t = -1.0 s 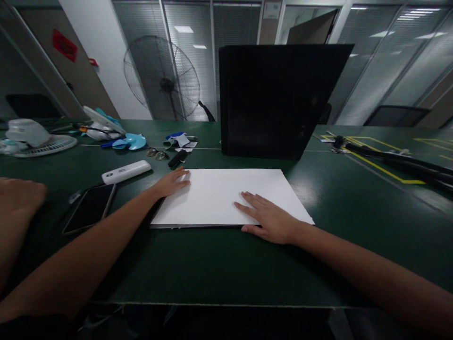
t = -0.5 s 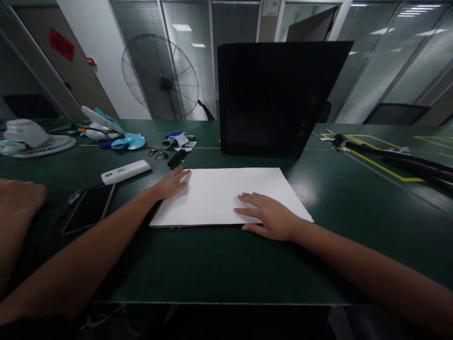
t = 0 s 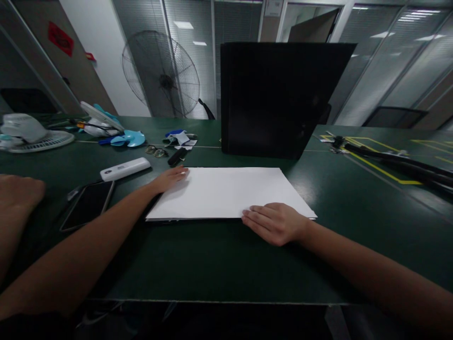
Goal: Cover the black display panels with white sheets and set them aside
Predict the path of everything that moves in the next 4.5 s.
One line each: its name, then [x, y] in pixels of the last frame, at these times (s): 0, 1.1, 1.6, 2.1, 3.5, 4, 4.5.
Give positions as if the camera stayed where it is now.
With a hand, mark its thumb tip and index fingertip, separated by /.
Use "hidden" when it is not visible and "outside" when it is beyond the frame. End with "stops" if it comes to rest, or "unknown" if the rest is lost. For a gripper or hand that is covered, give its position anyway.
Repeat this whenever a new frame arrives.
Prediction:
black display panel: [230, 219] [245, 195] [296, 189] [369, 180] [255, 201] [224, 223] [224, 223]
opaque white sheet: hidden hidden hidden hidden [384, 184] [384, 184] [402, 205]
translucent white sheet: [231, 192] [241, 180] hidden hidden hidden hidden hidden
left hand: [185, 175]/[188, 171] [188, 175]/[196, 172] [192, 180]/[193, 171] [193, 179]/[192, 172] [182, 160]/[187, 165] [193, 180]/[192, 170] [204, 192]/[194, 176]
right hand: [252, 225]/[244, 219] [275, 196]/[264, 191] unknown

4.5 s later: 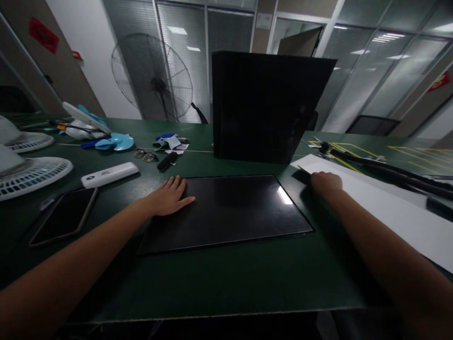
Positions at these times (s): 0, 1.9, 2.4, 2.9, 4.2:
opaque white sheet: [382, 210] [222, 201] stops
translucent white sheet: hidden [357, 187] [357, 187] [365, 188] [221, 197]
right hand: [308, 185]/[315, 181] [237, 238]/[232, 212] [306, 177]/[305, 174] [335, 189]/[341, 186] [227, 229]/[219, 214]

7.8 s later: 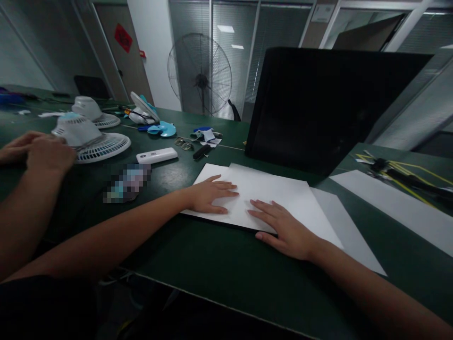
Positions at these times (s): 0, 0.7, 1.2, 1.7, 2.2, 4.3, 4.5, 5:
translucent white sheet: [345, 227] [326, 211] [324, 209] [327, 208] [325, 204] hidden hidden hidden
thin white sheet: [269, 201] [255, 199] [253, 198] [252, 198] [253, 198] [255, 200] [255, 200] hidden
translucent white sheet: [400, 205] [400, 205] [400, 205] [400, 205] [400, 205] [370, 216] [328, 210] [257, 201]
left hand: [228, 215]/[240, 196] [219, 192]/[222, 182] [217, 188]/[215, 172] [211, 186]/[217, 174] [216, 185]/[216, 173] [211, 181]/[216, 174] [214, 181]/[216, 174] [213, 183]/[214, 168]
right hand: [256, 235]/[248, 210] [270, 218]/[271, 197] [271, 225]/[266, 199] [269, 243]/[257, 208] [271, 231]/[257, 213] [331, 206]/[333, 209] [285, 218]/[274, 210] [260, 239]/[246, 216]

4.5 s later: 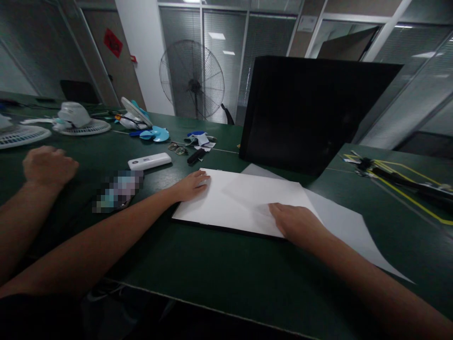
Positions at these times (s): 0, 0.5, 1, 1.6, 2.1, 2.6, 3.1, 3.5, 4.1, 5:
black display panel: hidden hidden hidden hidden [259, 208] [257, 212] [285, 187] [335, 197] [410, 210] [258, 206]
translucent white sheet: [319, 210] [251, 204] [250, 201] [250, 201] [256, 190] [257, 191] hidden hidden hidden hidden
left hand: [208, 185]/[211, 178] [207, 188]/[209, 172] [206, 185]/[210, 179] [207, 186]/[209, 177] [194, 181]/[205, 173] [198, 184]/[211, 175] [209, 187]/[210, 172] [211, 188]/[210, 172] stops
right hand: [279, 219]/[269, 212] [255, 242]/[241, 219] [257, 241]/[247, 213] [264, 237]/[254, 232] [285, 220]/[278, 213] [282, 216]/[281, 212] [329, 200]/[332, 192] unknown

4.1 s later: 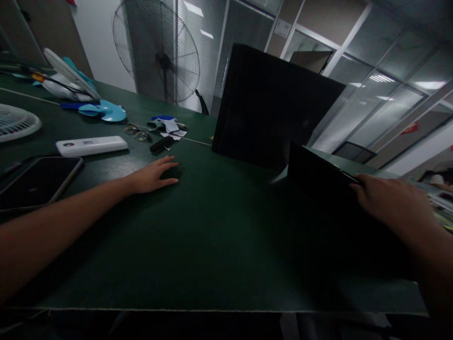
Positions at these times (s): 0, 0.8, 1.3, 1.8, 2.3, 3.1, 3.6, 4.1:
black display panel: [340, 200] [227, 200] [229, 228] stops
opaque white sheet: hidden [349, 223] [339, 214] [347, 221] [253, 202] [231, 197] stops
translucent white sheet: hidden hidden hidden hidden [351, 217] [351, 217] [351, 227] [243, 198]
left hand: [178, 181]/[177, 164] [179, 184]/[185, 172] [181, 187]/[186, 175] [179, 180]/[182, 172] stops
right hand: [354, 187]/[362, 187] [243, 227]/[238, 215] [285, 199]/[292, 199] [292, 198]/[291, 199] [237, 230]/[225, 222] [310, 198]/[321, 196] [307, 202]/[310, 202] [247, 222]/[233, 212]

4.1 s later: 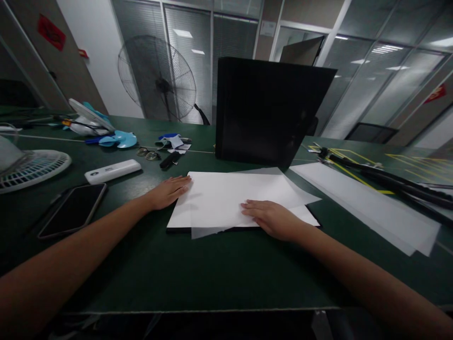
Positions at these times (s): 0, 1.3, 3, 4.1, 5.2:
translucent white sheet: [248, 198] [238, 199] hidden hidden hidden
thin white sheet: [365, 201] [367, 209] [237, 198] hidden hidden
translucent white sheet: hidden hidden [364, 214] [232, 197] [232, 197]
right hand: [256, 221]/[241, 213] [323, 191]/[328, 192] [315, 195]/[322, 194] [256, 233]/[243, 206] [259, 232]/[247, 216]

